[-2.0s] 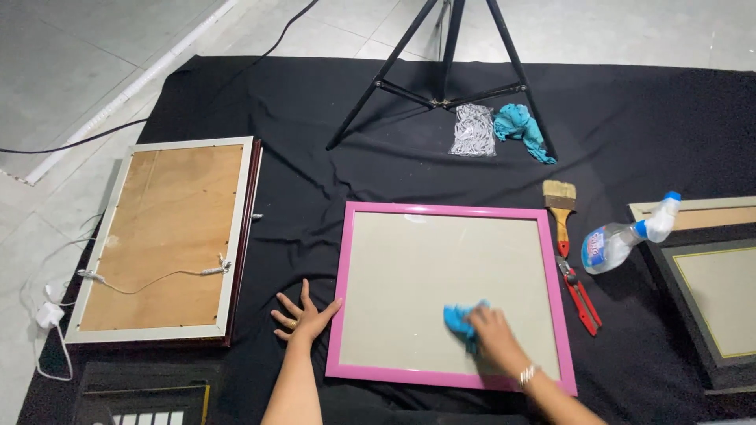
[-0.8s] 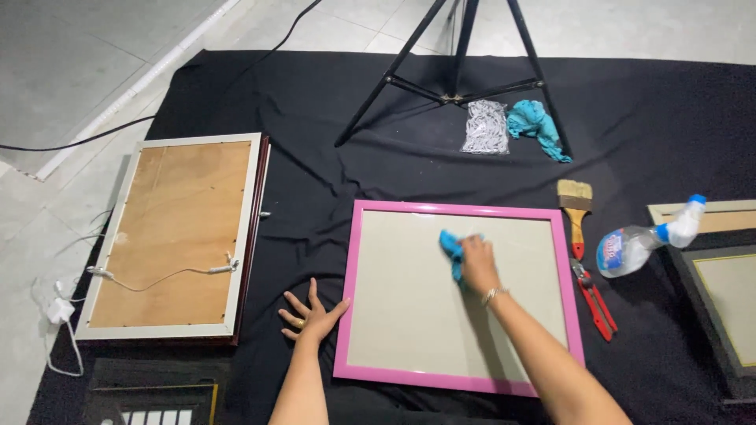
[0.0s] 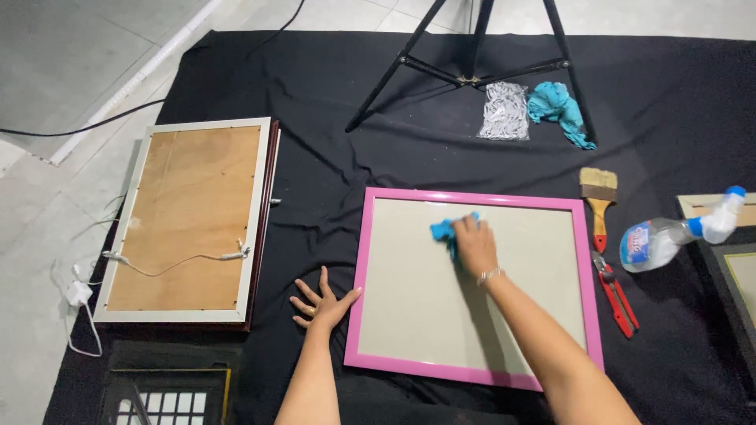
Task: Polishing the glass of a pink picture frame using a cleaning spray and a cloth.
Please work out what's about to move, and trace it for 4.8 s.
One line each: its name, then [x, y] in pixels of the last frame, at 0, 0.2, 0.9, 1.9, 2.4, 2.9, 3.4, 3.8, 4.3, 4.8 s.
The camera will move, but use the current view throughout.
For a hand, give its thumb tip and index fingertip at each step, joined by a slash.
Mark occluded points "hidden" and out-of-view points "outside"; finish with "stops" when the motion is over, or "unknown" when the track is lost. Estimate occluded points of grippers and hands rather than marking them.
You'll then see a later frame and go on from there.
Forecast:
blue cleaning cloth: [450, 233] [458, 213] [405, 353] [411, 268] [389, 313] [414, 208] [373, 341] [373, 261] [371, 241] [350, 341]
right hand: [459, 234]/[454, 226] [463, 215]/[465, 203] [413, 362]/[406, 351] [424, 277]/[412, 265] [398, 318]/[391, 305] [424, 207]/[419, 198] [381, 339]/[375, 338] [385, 260]/[379, 256] [380, 245]/[371, 238] [358, 348]/[351, 340]

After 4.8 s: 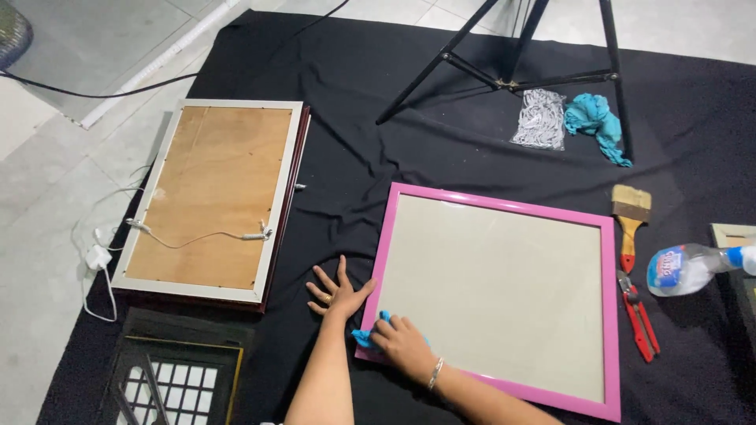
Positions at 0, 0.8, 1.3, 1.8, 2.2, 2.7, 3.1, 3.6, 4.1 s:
blue cleaning cloth: [372, 334] [401, 203] [385, 309] [404, 353] [556, 390] [498, 376] [389, 342] [532, 346] [528, 312]
right hand: [380, 343]/[373, 333] [407, 208]/[401, 203] [386, 318]/[383, 310] [414, 357]/[405, 350] [573, 398]/[557, 387] [503, 381]/[499, 372] [372, 343]/[367, 333] [549, 350]/[535, 337] [518, 325]/[528, 312]

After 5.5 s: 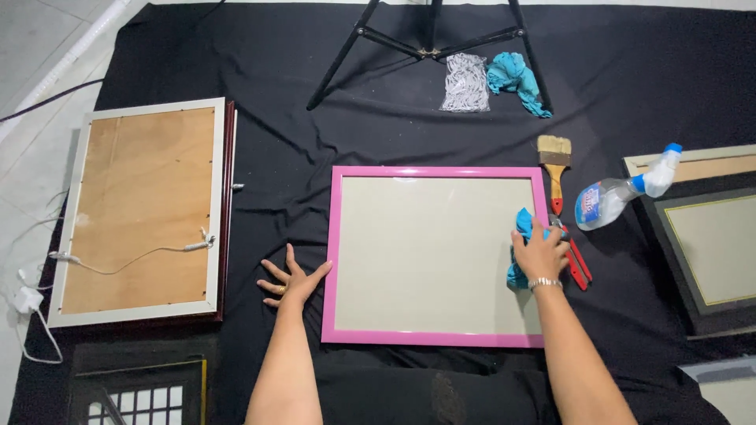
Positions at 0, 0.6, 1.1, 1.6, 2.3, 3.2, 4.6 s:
blue cleaning cloth: [522, 242] [453, 222] [350, 224] [525, 202] [343, 201] [488, 188] [513, 197]
right hand: [515, 230]/[533, 222] [446, 234]/[454, 218] [357, 235]/[348, 227] [522, 215]/[524, 199] [349, 207]/[340, 199] [495, 198]/[495, 184] [514, 188]/[524, 173]

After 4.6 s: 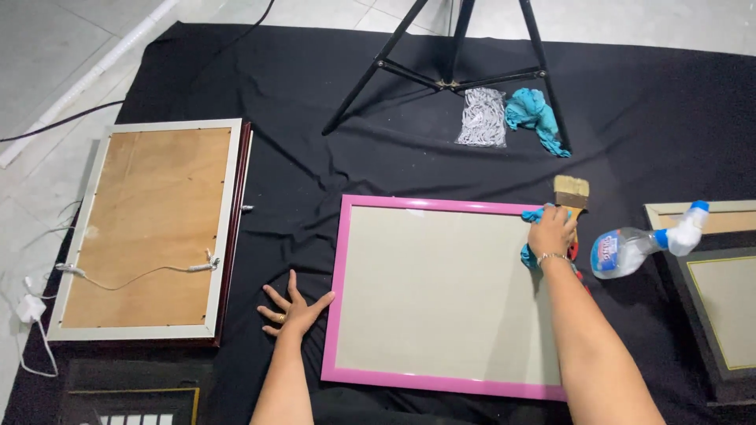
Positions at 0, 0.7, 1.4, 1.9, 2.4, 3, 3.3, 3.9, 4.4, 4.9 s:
blue cleaning cloth: [533, 231] [543, 317] [532, 239] [546, 352] [540, 288] [539, 237] [550, 309] [517, 373] [527, 383] [373, 361]
red utility knife: [578, 267] [578, 267] [578, 267] [578, 267] [578, 267] [608, 322] [618, 341] [618, 350] stops
right hand: [534, 223]/[546, 208] [549, 317]/[557, 310] [532, 232]/[545, 217] [555, 362]/[555, 342] [547, 285]/[552, 270] [545, 233]/[548, 220] [558, 311]/[556, 292] [495, 382]/[477, 368] [495, 379]/[485, 382] [325, 369]/[323, 366]

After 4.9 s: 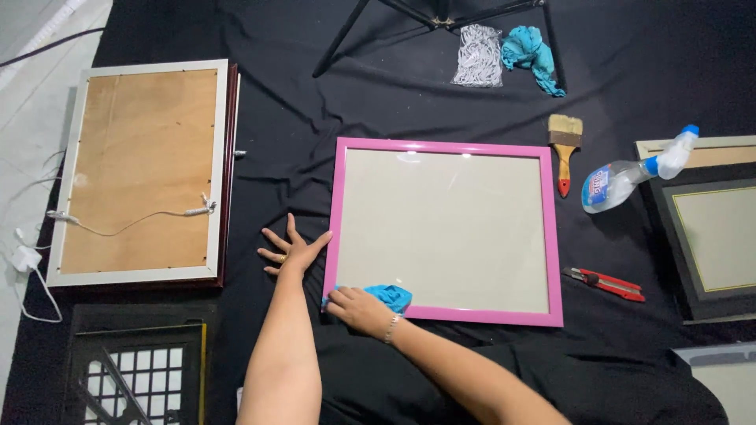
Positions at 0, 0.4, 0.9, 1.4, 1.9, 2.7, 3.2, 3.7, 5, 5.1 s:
blue cleaning cloth: [378, 299] [436, 306] [361, 300] [367, 299] [534, 316] [332, 274] [339, 211] [326, 238] [347, 198] [350, 206]
left hand: [332, 230]/[288, 215] [333, 229]/[289, 214] [330, 229]/[288, 215] [329, 230]/[286, 216] [331, 229]/[286, 215] [314, 222]/[286, 219] [305, 220]/[288, 219] [302, 220]/[285, 218] [330, 234]/[283, 217] [330, 234]/[284, 217]
right hand: [332, 308]/[330, 305] [414, 312]/[406, 310] [340, 306]/[337, 306] [336, 302]/[334, 303] [549, 307]/[543, 308] [336, 286]/[326, 272] [340, 207]/[330, 195] [341, 238]/[330, 232] [340, 200]/[335, 195] [339, 207]/[332, 204]

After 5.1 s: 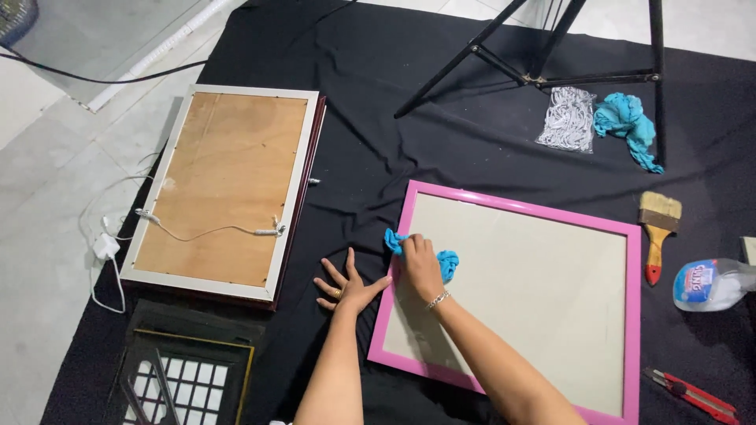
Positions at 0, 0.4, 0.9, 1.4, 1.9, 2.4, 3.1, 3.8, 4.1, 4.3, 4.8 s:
blue cleaning cloth: [418, 253] [427, 191] [481, 208] [514, 224] [602, 246] [498, 239] [547, 248] [433, 253] [432, 267] [527, 280] [553, 295]
right hand: [407, 251]/[401, 247] [418, 184]/[415, 176] [478, 211]/[479, 195] [520, 229]/[521, 209] [602, 252]/[609, 239] [476, 227]/[476, 220] [560, 250]/[556, 244] [422, 256]/[426, 237] [435, 271]/[428, 261] [526, 302]/[531, 280] [538, 309]/[551, 290]

